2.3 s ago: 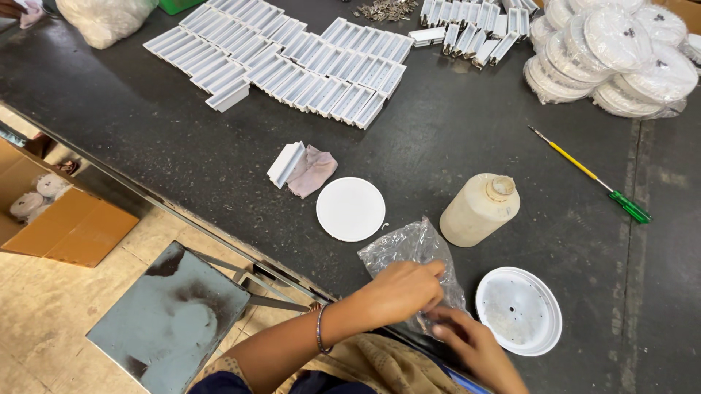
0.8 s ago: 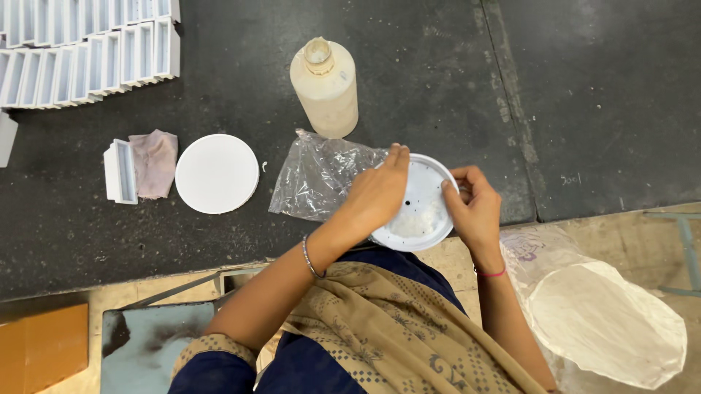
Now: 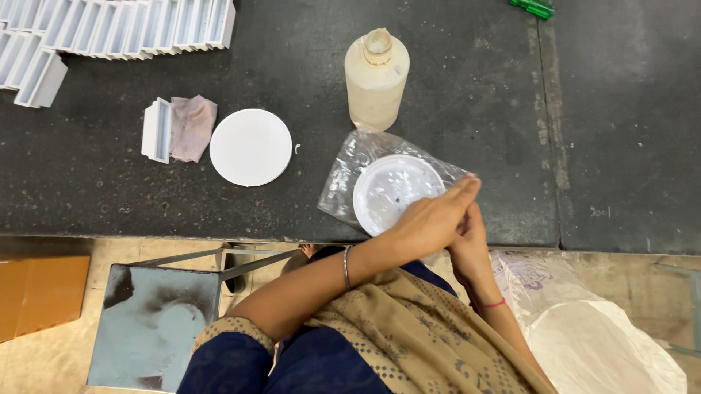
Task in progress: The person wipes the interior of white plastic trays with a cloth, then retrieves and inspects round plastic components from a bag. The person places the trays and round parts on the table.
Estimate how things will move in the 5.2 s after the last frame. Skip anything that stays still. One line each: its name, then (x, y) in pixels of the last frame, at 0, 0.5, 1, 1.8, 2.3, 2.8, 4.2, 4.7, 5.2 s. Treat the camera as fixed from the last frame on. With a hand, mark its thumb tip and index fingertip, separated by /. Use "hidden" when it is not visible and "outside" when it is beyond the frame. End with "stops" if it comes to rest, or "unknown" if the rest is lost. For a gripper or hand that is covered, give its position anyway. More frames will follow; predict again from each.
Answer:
clear plastic bag: (392, 184) (427, 190) (421, 189) (377, 212) (398, 350) (452, 391) hidden hidden hidden
white round plastic dish with center hole: (399, 196) (395, 178) (392, 183) (374, 217) (389, 363) outside hidden hidden hidden
large white woven sack: (586, 334) (586, 334) (586, 334) (586, 334) (586, 334) (586, 334) (546, 343) (540, 348) (585, 345)
left hand: (454, 220)/(474, 178) (407, 185)/(397, 142) (425, 237)/(448, 201) (397, 247)/(384, 210) (395, 347)/(395, 325) (385, 331)/(384, 294) unknown
right hand: (438, 224)/(451, 198) (498, 227)/(514, 207) (451, 219)/(468, 201) (404, 250)/(397, 230) (405, 350)/(398, 320) outside/(469, 386) (521, 284)/(525, 295) (512, 281)/(517, 292) (494, 365)/(510, 344)

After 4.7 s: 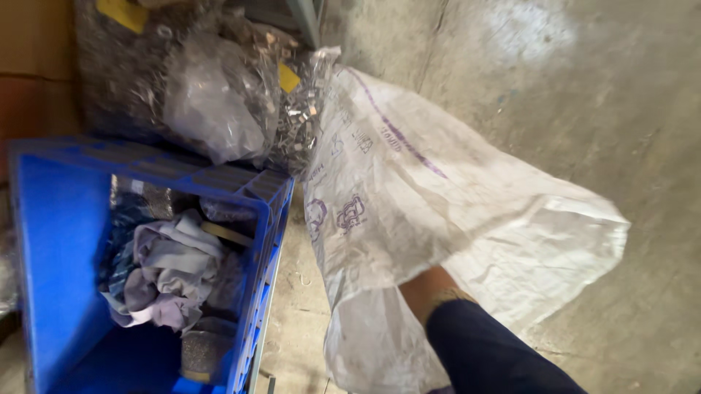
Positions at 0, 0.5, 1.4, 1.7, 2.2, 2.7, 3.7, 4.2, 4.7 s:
large white woven sack: (444, 224) (445, 244) (366, 321) (389, 351) outside outside outside outside hidden
right hand: (345, 191)/(367, 175) (431, 387)/(415, 324) (289, 357)/(308, 344) (285, 373)/(312, 336) outside/(293, 391) outside outside outside outside

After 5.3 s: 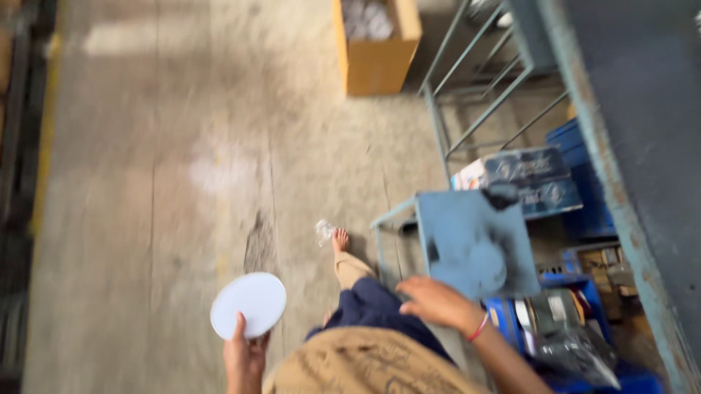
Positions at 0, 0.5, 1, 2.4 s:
flat white round plastic disc: (249, 305) (275, 127) (309, 43) outside
left hand: (237, 310)/(235, 303) (260, 135)/(254, 136) (295, 49)/(290, 56) outside
right hand: (404, 311)/(399, 289) (399, 161)/(400, 150) (420, 147)/(422, 143) unknown

